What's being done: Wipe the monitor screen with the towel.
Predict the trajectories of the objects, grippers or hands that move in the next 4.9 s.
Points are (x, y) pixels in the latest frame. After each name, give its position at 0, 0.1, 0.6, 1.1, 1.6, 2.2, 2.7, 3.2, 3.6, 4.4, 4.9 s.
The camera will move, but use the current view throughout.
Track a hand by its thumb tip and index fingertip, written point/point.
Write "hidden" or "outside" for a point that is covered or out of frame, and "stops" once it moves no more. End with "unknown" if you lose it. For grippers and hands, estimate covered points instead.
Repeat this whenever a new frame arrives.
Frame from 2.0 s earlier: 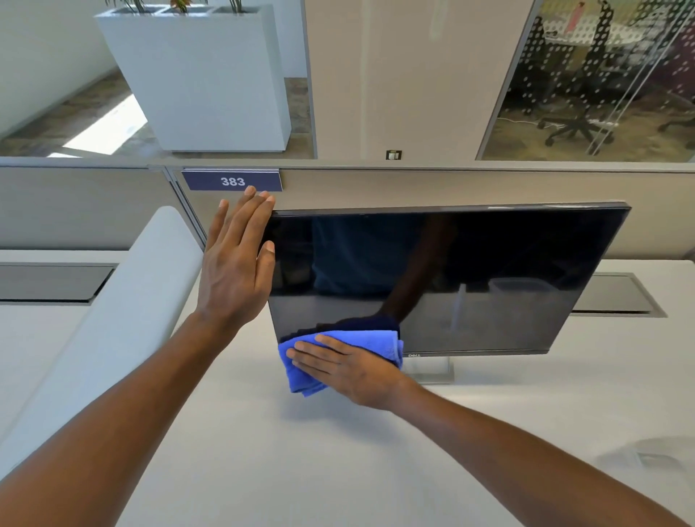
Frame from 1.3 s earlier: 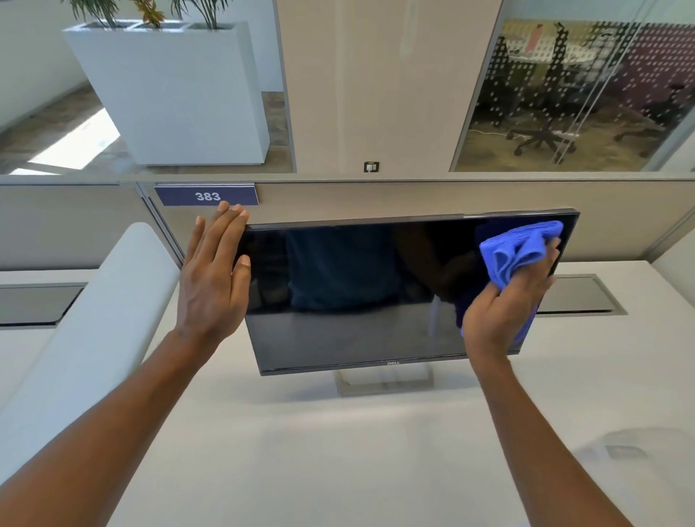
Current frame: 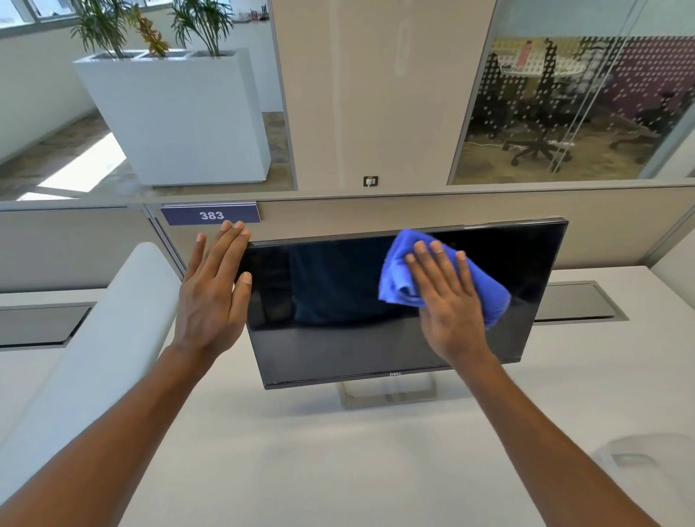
blue towel: (440, 280) (468, 270) (438, 273) (321, 331) (453, 292) (512, 320) (398, 365) (319, 375) (295, 406) (356, 429) (424, 393)
left hand: (239, 270)/(242, 231) (239, 269)/(242, 230) (241, 269)/(242, 230) (238, 268)/(240, 231) (240, 267)/(242, 231) (242, 268)/(243, 232) (244, 263)/(244, 228) (245, 263)/(243, 228) (245, 265)/(243, 228) (250, 277)/(231, 229) (253, 283)/(232, 236)
right hand: (431, 287)/(417, 251) (469, 276)/(474, 237) (418, 277)/(454, 239) (317, 342)/(284, 316) (441, 297)/(417, 270) (493, 332)/(530, 309) (383, 373)/(418, 361) (305, 379)/(335, 356) (284, 418)/(315, 376) (368, 400)/(349, 378) (430, 382)/(429, 355)

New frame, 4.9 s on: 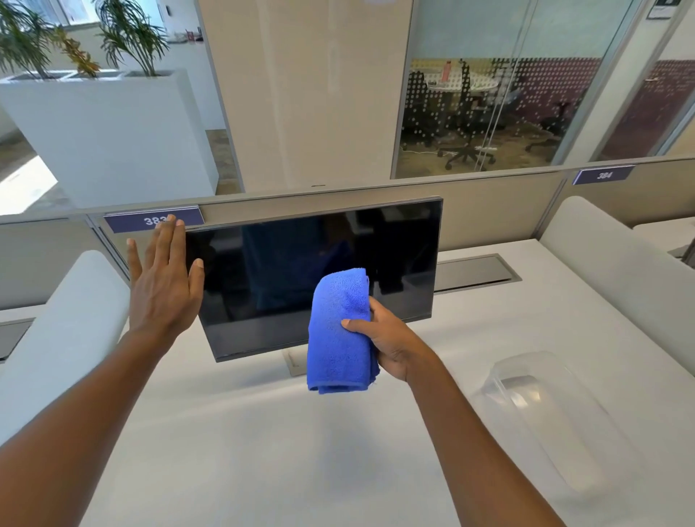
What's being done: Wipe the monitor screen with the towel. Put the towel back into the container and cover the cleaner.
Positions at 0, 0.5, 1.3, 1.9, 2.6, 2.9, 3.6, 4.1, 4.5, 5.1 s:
blue towel: (341, 331) (398, 334) (569, 382) (549, 421) (548, 428) (540, 429) (555, 426) stops
left hand: (194, 260)/(173, 224) (232, 315)/(212, 281) (379, 451)/(364, 422) (395, 469)/(375, 441) (392, 471)/(374, 441) (395, 477)/(374, 442) (389, 479)/(372, 442) (394, 476)/(378, 440) (454, 453)/(426, 416) (473, 451)/(457, 426)
right hand: (346, 323)/(346, 305) (402, 319)/(395, 307) (564, 378)/(544, 357) (539, 415)/(523, 400) (537, 419)/(540, 380) (532, 427)/(525, 396) (544, 407)/(538, 396) (504, 398)/(498, 393) (467, 408)/(459, 398) (456, 413)/(451, 406)

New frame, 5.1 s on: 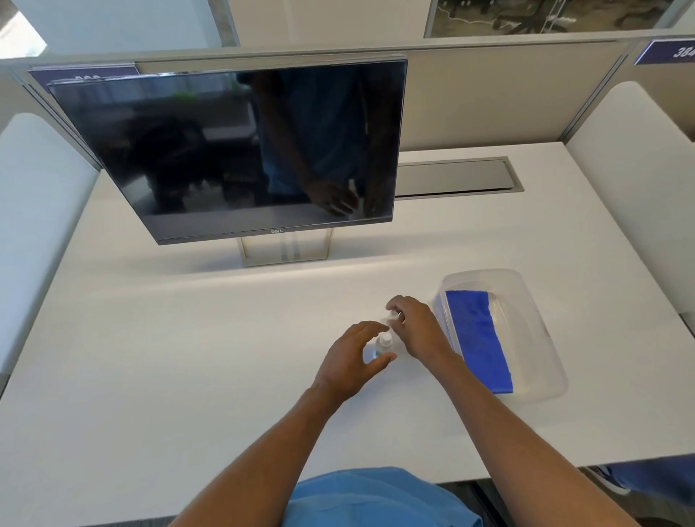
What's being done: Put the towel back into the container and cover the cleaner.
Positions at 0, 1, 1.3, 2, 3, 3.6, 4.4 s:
small white cleaner spray bottle: (382, 346) (376, 352) (377, 350) (382, 350) (513, 342) (542, 374) (536, 377)
small clear bottle cap: (393, 316) (387, 345) (386, 343) (389, 341) (534, 332) (553, 367) (551, 374)
left hand: (394, 354)/(387, 330) (391, 354)/(391, 341) (390, 353)/(390, 339) (391, 358)/(392, 349) (418, 375)/(404, 337) (416, 379)/(402, 339) (415, 382)/(403, 340)
right hand: (394, 318)/(391, 312) (387, 345)/(387, 332) (384, 344)/(387, 330) (377, 353)/(386, 336) (511, 346)/(525, 336) (537, 383)/(548, 372) (539, 380)/(551, 365)

